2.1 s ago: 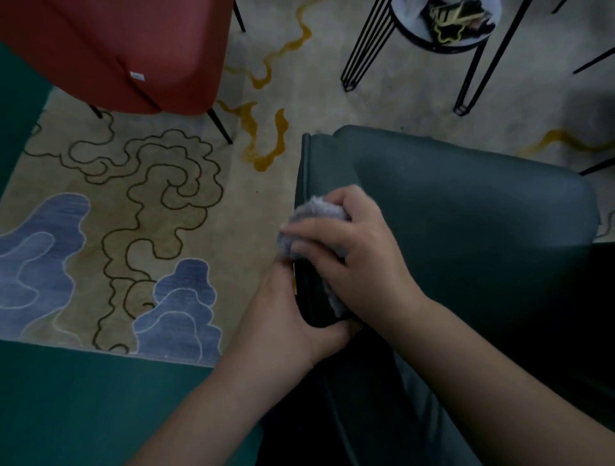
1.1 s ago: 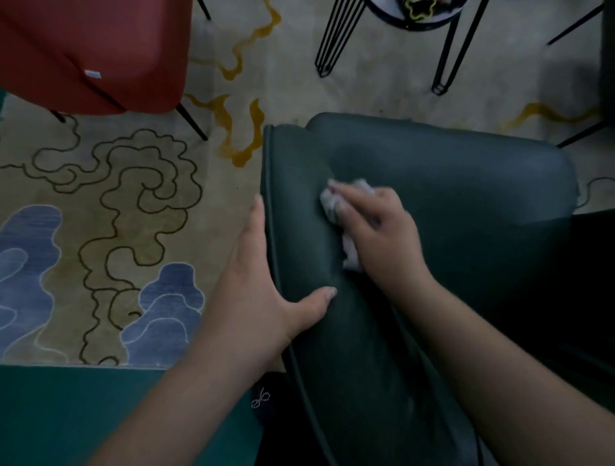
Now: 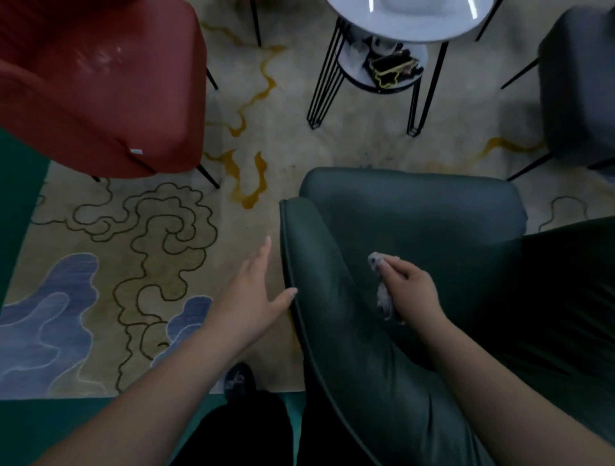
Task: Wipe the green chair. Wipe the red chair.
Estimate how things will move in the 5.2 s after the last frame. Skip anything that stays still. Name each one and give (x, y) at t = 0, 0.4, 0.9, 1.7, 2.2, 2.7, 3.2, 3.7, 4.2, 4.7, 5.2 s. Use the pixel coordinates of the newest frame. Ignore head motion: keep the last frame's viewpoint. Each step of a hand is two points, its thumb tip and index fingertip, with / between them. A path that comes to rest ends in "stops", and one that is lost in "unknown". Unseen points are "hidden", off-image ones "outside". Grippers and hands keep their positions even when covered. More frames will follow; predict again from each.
small grey cleaning cloth: (382, 282) (282, 223) (175, 147) (203, 23) outside outside outside outside (69, 57) (74, 63) (54, 51)
left hand: (297, 286)/(266, 230) (190, 249)/(173, 198) (76, 190)/(63, 134) (91, 70)/(69, 30) (77, 3)/outside outside outside (99, 54)/(45, 54) (114, 83)/(62, 87) (112, 80)/(60, 85) (110, 81)/(56, 81)
right hand: (378, 261)/(372, 258) (276, 198)/(275, 191) (162, 114)/(164, 115) outside outside outside outside outside (66, 58)/(50, 55) (75, 69)/(74, 68) (53, 54)/(42, 53)

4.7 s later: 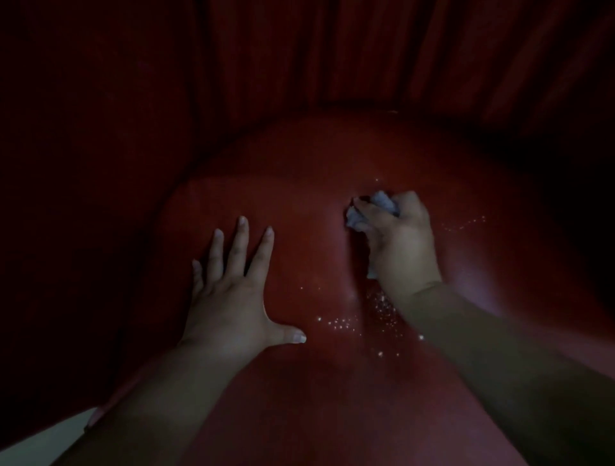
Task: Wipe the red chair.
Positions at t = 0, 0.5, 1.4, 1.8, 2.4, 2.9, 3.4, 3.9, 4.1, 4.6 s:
small grey cleaning cloth: (370, 216) (383, 179) (385, 128) (313, 172) (451, 184) (439, 221) (378, 253) (432, 261) (454, 276) (396, 311)
left hand: (310, 338)/(265, 222) (307, 333)/(265, 219) (310, 334)/(266, 217) (313, 333)/(267, 217) (313, 332)/(266, 218) (309, 335)/(270, 219) (306, 334)/(267, 230) (298, 333)/(258, 240) stops
right hand: (353, 221)/(359, 214) (373, 180)/(369, 154) (389, 117)/(391, 100) (310, 173)/(292, 167) (457, 199)/(441, 169) (448, 244)/(433, 216) (392, 264)/(381, 238) (452, 280)/(435, 245) (437, 291)/(446, 265) (382, 292)/(395, 298)

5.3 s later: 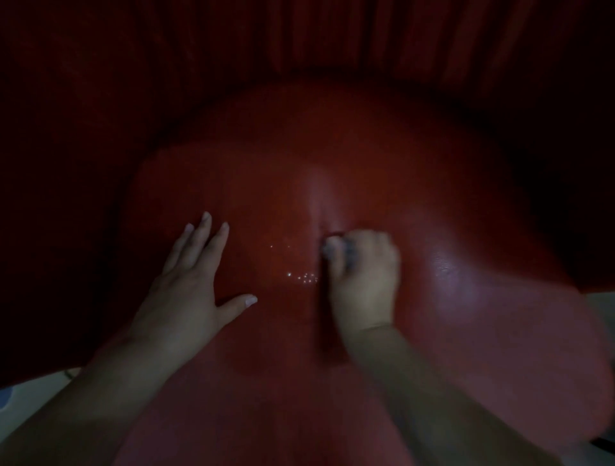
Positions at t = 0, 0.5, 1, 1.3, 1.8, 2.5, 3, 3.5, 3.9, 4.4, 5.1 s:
small grey cleaning cloth: (343, 252) (282, 245) (283, 223) (266, 276) (306, 285) (283, 273) (262, 283) (218, 345) (269, 274) (419, 211) (484, 174)
left hand: (259, 296)/(225, 216) (254, 295)/(223, 215) (252, 298)/(223, 218) (253, 306)/(221, 216) (255, 308)/(223, 216) (243, 324)/(208, 238) (215, 358)/(176, 268) (189, 381)/(151, 308) (230, 341)/(193, 266) (337, 305)/(319, 217) (394, 284)/(379, 204)
right hand: (339, 239)/(349, 243) (267, 237)/(281, 235) (277, 213)/(290, 207) (256, 271)/(267, 267) (292, 277)/(297, 273) (267, 265)/(277, 258) (253, 280)/(261, 275) (210, 354)/(218, 341) (265, 276)/(272, 264) (412, 204)/(421, 200) (481, 182)/(478, 167)

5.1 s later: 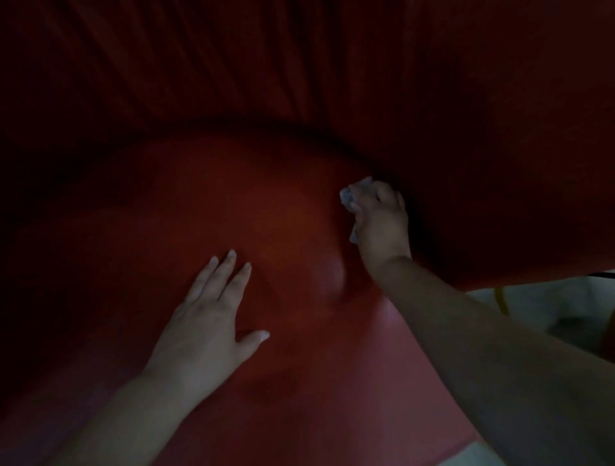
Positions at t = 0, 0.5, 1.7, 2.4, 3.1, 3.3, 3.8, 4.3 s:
small grey cleaning cloth: (355, 200) (378, 304) hidden hidden hidden hidden hidden hidden
left hand: (271, 325)/(246, 251) (240, 354)/(211, 279) unknown
right hand: (354, 208)/(349, 194) (384, 302)/(380, 275) unknown

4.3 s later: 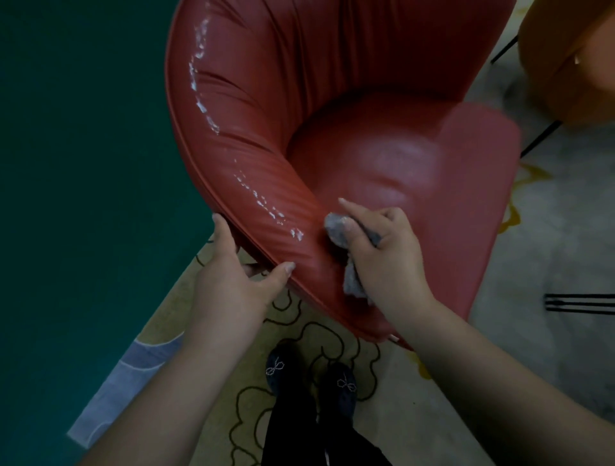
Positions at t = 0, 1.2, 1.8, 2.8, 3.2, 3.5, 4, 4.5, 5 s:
small grey cleaning cloth: (347, 245) (246, 185) (283, 176) (184, 87) (201, 86) (235, 101) (202, 82) (220, 69) (193, 51)
left hand: (295, 263)/(214, 204) (234, 211)/(181, 137) (228, 201)/(178, 126) (205, 150)/(178, 85) (206, 144)/(165, 74) (208, 144)/(166, 70) (196, 117)/(163, 59) (184, 105)/(165, 50) (189, 99)/(171, 40)
right hand: (342, 221)/(337, 198) (243, 165)/(236, 141) (274, 158)/(281, 137) (170, 78)/(169, 54) (187, 78)/(189, 56) (226, 84)/(228, 59) (185, 83)/(185, 64) (209, 60)/(210, 44) (177, 51)/(176, 41)

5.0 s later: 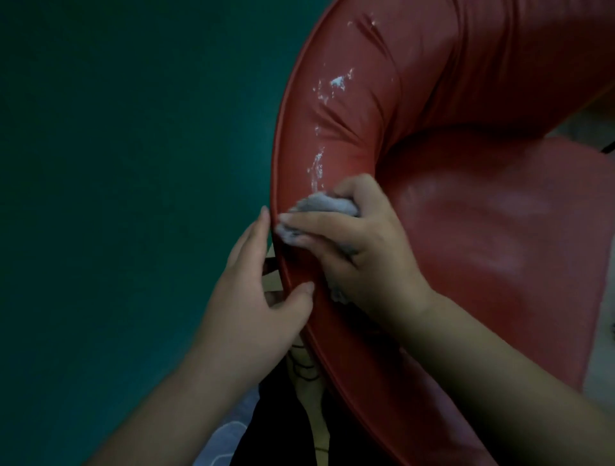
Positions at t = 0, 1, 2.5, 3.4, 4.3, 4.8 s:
small grey cleaning cloth: (319, 221) (360, 191) (363, 124) (392, 102) (362, 96) (395, 121)
left hand: (315, 284)/(282, 200) (314, 247)/(270, 140) (296, 128)/(283, 48) (319, 69)/(332, 14) (318, 56)/outside (319, 57)/outside
right hand: (299, 227)/(291, 204) (346, 168)/(350, 146) (352, 120)/(353, 99) (386, 88)/(392, 70) (342, 89)/(354, 78) (380, 112)/(388, 99)

